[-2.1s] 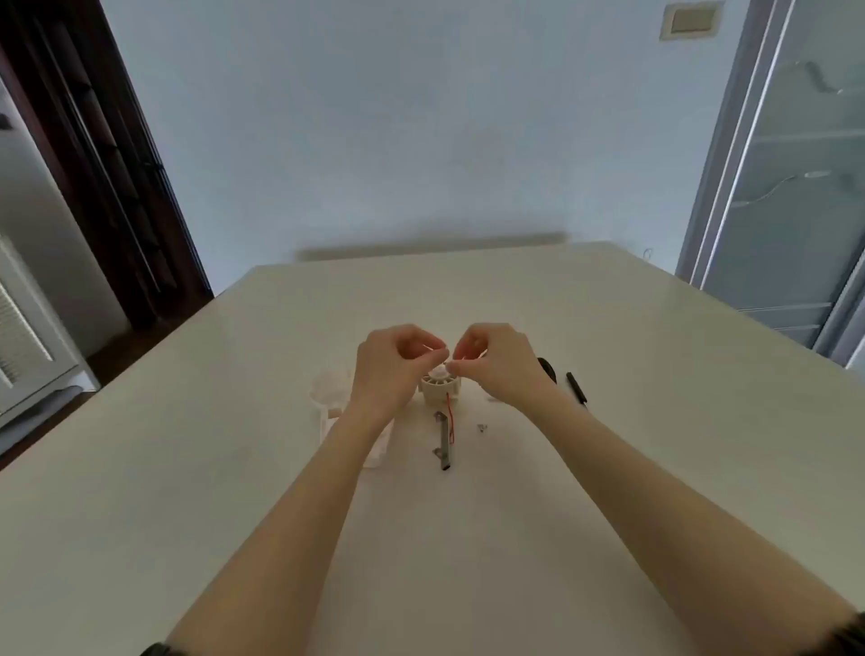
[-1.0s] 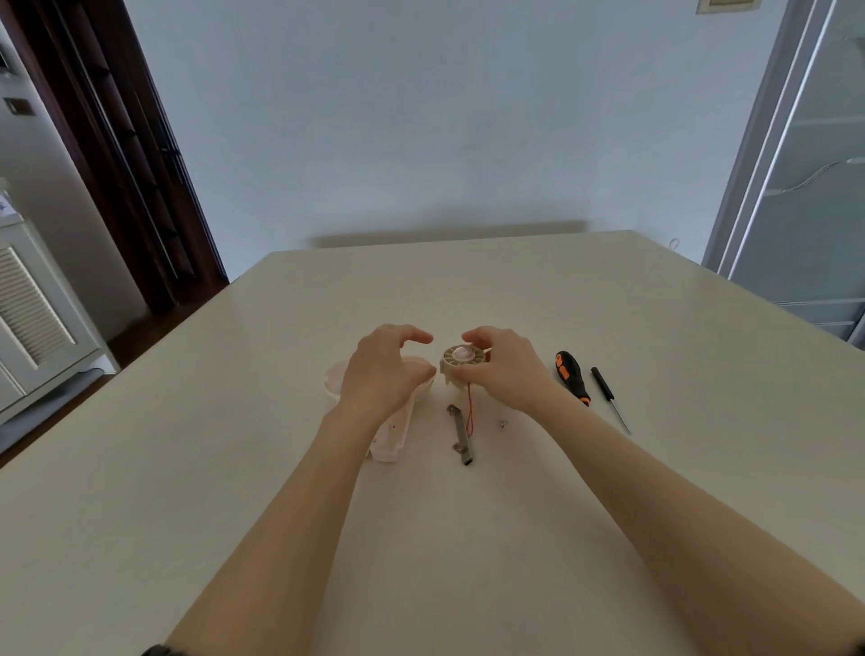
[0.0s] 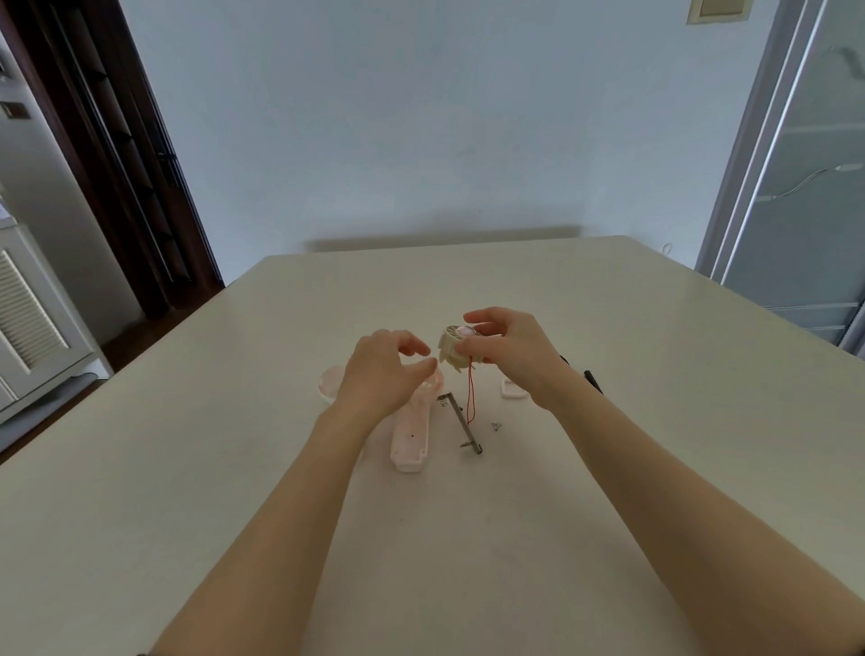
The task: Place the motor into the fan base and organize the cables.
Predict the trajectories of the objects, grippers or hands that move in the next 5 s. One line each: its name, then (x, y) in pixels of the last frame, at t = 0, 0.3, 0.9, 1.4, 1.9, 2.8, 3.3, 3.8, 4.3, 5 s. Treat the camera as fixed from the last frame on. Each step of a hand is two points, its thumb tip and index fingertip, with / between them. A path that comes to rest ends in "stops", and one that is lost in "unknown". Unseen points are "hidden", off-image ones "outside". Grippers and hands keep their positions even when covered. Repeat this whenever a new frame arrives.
round beige fan motor: (458, 345) (459, 340) (476, 311) (465, 330) (438, 342) (415, 364) stops
narrow circuit board: (464, 423) (479, 418) (450, 386) (416, 384) (408, 405) (410, 425) (419, 427) (420, 421) (426, 425) (437, 412)
left hand: (434, 355)/(429, 344) (452, 383)/(464, 382) (466, 370)/(468, 373) (443, 381)/(433, 356) (410, 399)/(431, 386) (406, 418)/(415, 403) (419, 416)/(403, 372) (422, 412)/(409, 360) (420, 411)/(412, 366) (415, 406)/(407, 384)
right hand: (457, 339)/(461, 318) (459, 329)/(462, 311) (473, 305)/(491, 290) (454, 330)/(472, 302) (429, 344)/(443, 312) (409, 362)/(419, 337) (408, 377)/(416, 343) (431, 348)/(433, 342) (420, 394)/(415, 386) (436, 386)/(420, 383)

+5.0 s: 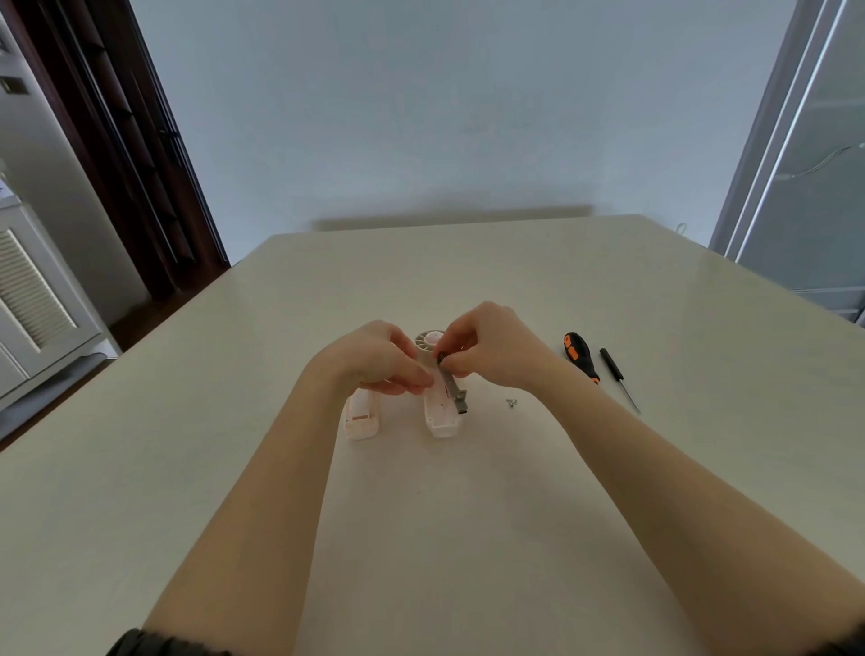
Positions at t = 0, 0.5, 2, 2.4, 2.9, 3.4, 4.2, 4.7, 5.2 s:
narrow circuit board: (453, 387) (447, 390) (452, 404) stops
pink fan housing half: (439, 400) (440, 402) (450, 402) (451, 406) (452, 406) (454, 410) (453, 410) (456, 406) (455, 403)
left hand: (430, 382)/(421, 360) (435, 403)/(443, 390) (437, 405)/(429, 388) (436, 406)/(430, 391) (440, 405)/(435, 394) stops
right hand: (452, 361)/(435, 358) (447, 363)/(433, 362) (445, 376)/(428, 373) (441, 379)/(428, 378) (441, 379)/(427, 377) (443, 380)/(427, 380) (449, 379)/(429, 382) (449, 380)/(439, 376) (454, 397)/(453, 405)

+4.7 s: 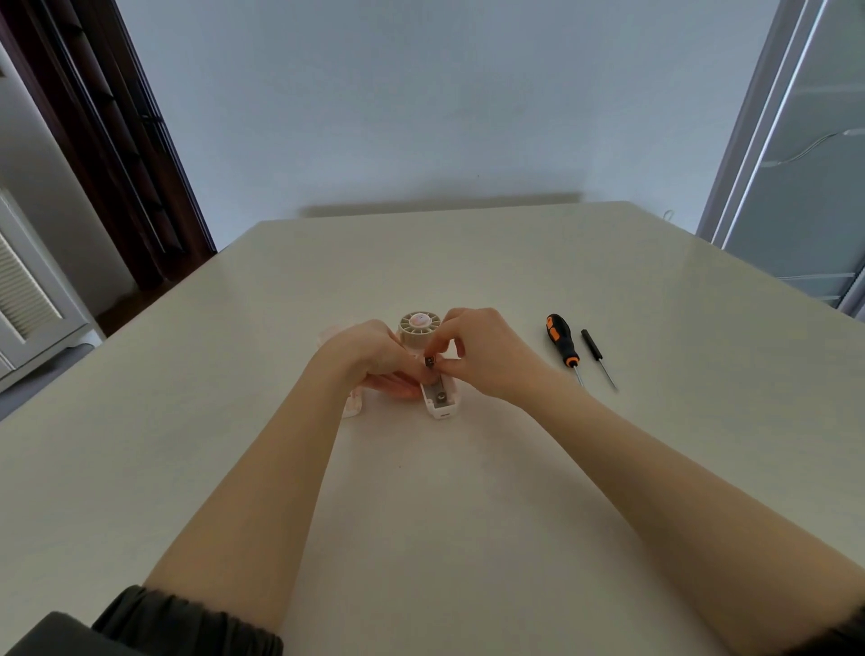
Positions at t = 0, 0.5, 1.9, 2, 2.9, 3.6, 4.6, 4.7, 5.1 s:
round beige fan motor: (419, 326) (419, 326) (419, 326) (419, 326) (419, 326) (434, 308) (443, 283) (440, 284) (429, 298)
narrow circuit board: (437, 387) (438, 386) (433, 376) (434, 378) (436, 378) (447, 370) (452, 360) (453, 359) (450, 366)
pink fan housing half: (435, 381) (435, 379) (430, 374) (431, 376) (432, 377) (443, 352) (447, 331) (446, 330) (440, 340)
left hand: (430, 385)/(424, 376) (429, 387)/(421, 379) (441, 382)/(425, 377) (439, 380)/(426, 377) (440, 380)/(430, 380) (447, 366)/(457, 363) (457, 341)/(454, 331) (457, 344)/(454, 334) (447, 357)/(451, 351)
right hand: (433, 359)/(422, 356) (436, 375)/(435, 382) (441, 395)/(431, 396) (439, 396)/(431, 396) (444, 402)/(433, 402) (459, 386)/(449, 388) (455, 381)/(452, 378) stops

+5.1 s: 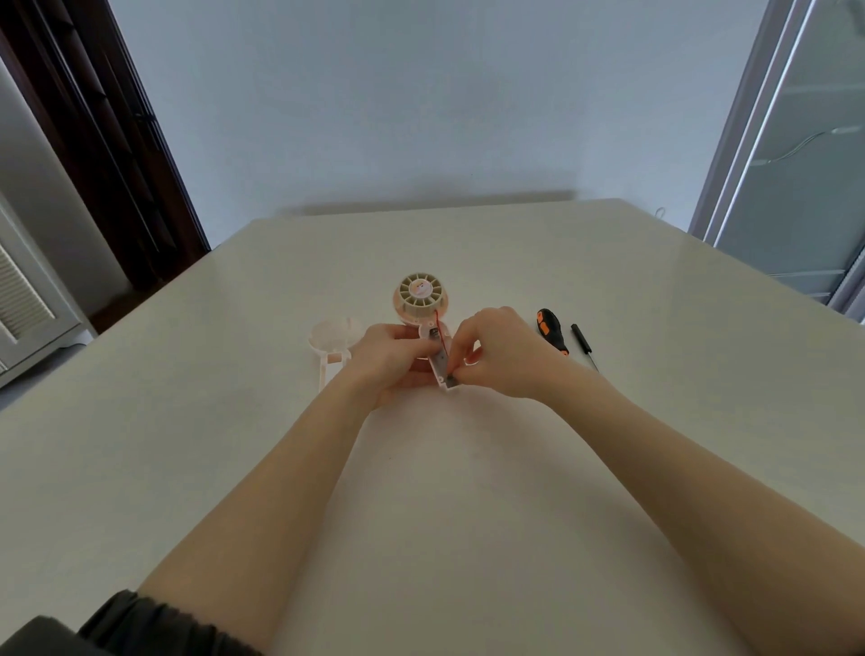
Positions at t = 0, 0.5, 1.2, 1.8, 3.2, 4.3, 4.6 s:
round beige fan motor: (420, 293) (419, 300) (421, 306) (425, 319) (425, 319) (432, 314) (428, 304)
pink fan housing half: (431, 334) (431, 339) (432, 344) (430, 351) (431, 352) (435, 353) (437, 346)
left hand: (438, 351)/(442, 346) (439, 358)/(443, 353) (442, 366)/(444, 359) (440, 352)/(447, 352) (442, 356)/(446, 360) (444, 376)/(453, 369) (445, 364)/(449, 356)
right hand: (449, 371)/(443, 374) (461, 372)/(450, 377) (456, 375)/(448, 377) (446, 358)/(441, 364) (442, 357)/(442, 365) (441, 380)/(449, 390) (460, 339)/(464, 334)

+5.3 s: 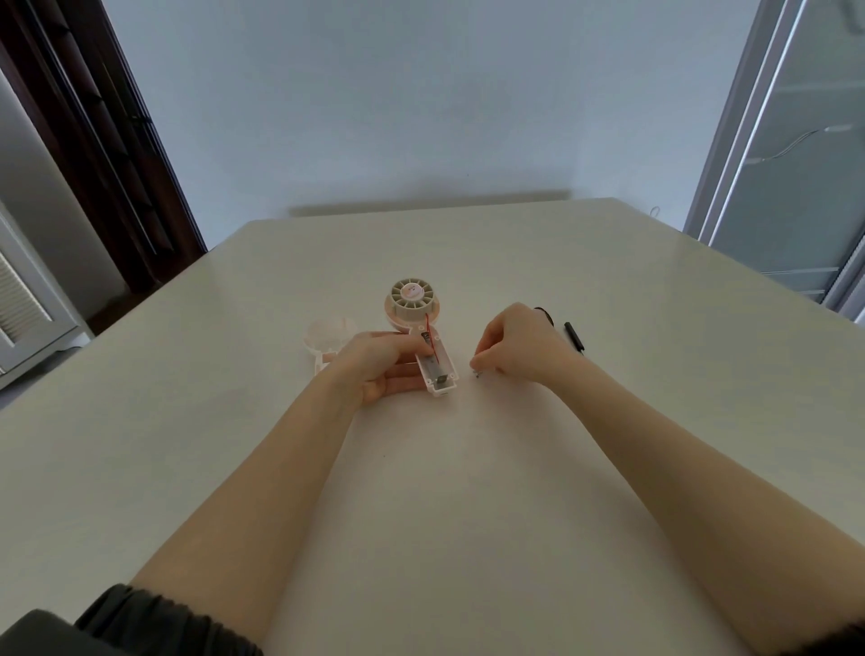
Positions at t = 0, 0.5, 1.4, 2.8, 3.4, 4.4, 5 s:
narrow circuit board: (434, 364) (435, 363) (440, 361) (455, 362) stops
left hand: (429, 357)/(431, 348) (430, 354)/(433, 345) (434, 350)/(433, 338) (452, 346)/(449, 339) (447, 347)/(447, 342) (452, 352)/(447, 345) (448, 356)/(447, 348)
right hand: (478, 365)/(477, 365) (484, 369)/(481, 370) (458, 343)/(447, 334) (462, 336)/(448, 335) (462, 340)/(439, 334) (462, 342)/(439, 337) (471, 341)/(440, 339)

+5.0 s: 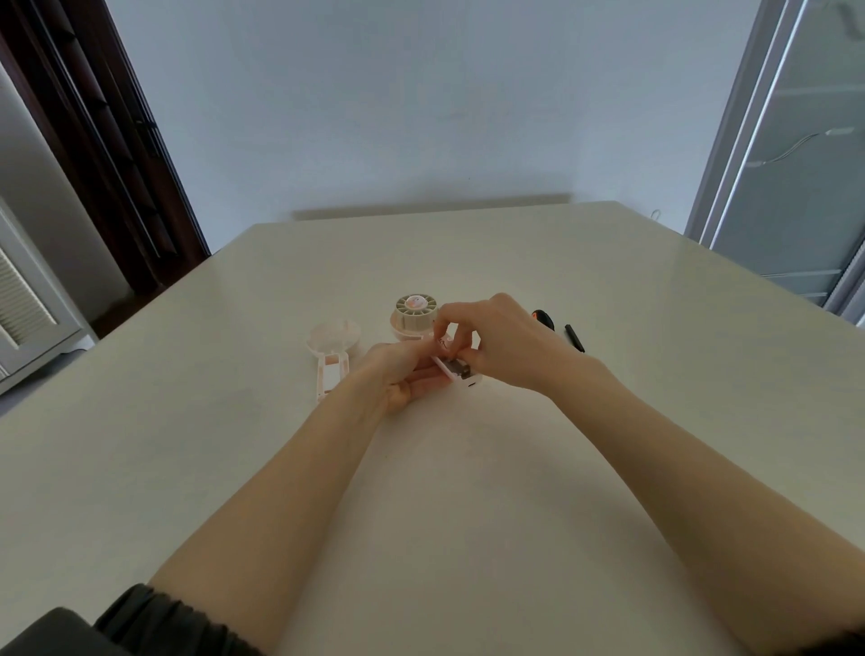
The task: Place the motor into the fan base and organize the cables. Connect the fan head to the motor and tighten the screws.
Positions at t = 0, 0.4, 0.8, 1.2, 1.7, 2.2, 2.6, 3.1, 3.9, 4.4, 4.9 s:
round beige fan motor: (415, 310) (413, 310) (410, 308) (407, 300) (416, 294) (418, 276) (503, 325) (498, 363) (498, 365) (489, 340) (482, 280)
narrow circuit board: (457, 365) (455, 361) (452, 358) (453, 353) (462, 349) (454, 343) (478, 305) (472, 308) hidden hidden (443, 295)
pink fan housing half: (432, 341) (433, 339) (434, 339) (434, 333) (442, 328) (437, 314) (475, 280) (474, 284) (474, 288) (463, 275) (443, 268)
black and orange screwdriver: (543, 319) (543, 319) (540, 319) (538, 318) (540, 323) (535, 305) (540, 296) (547, 295) (563, 360) stops
left hand: (449, 358)/(448, 350) (445, 357)/(444, 349) (441, 355)/(440, 349) (442, 349)/(440, 341) (452, 342)/(448, 336) (447, 330)/(443, 319) (473, 313)/(481, 299) (472, 308)/(475, 298) (470, 304)/(457, 308) (462, 295)/(455, 304) (448, 289)/(429, 265)
right hand: (471, 344)/(441, 342) (452, 336)/(450, 343) (494, 307)/(486, 313) (534, 327)/(547, 310) (536, 322)/(551, 305) (529, 293)/(530, 289) (529, 294)/(537, 284) (527, 297)/(534, 294) (480, 339)/(484, 340) (484, 369)/(489, 326) (470, 304)/(480, 283)

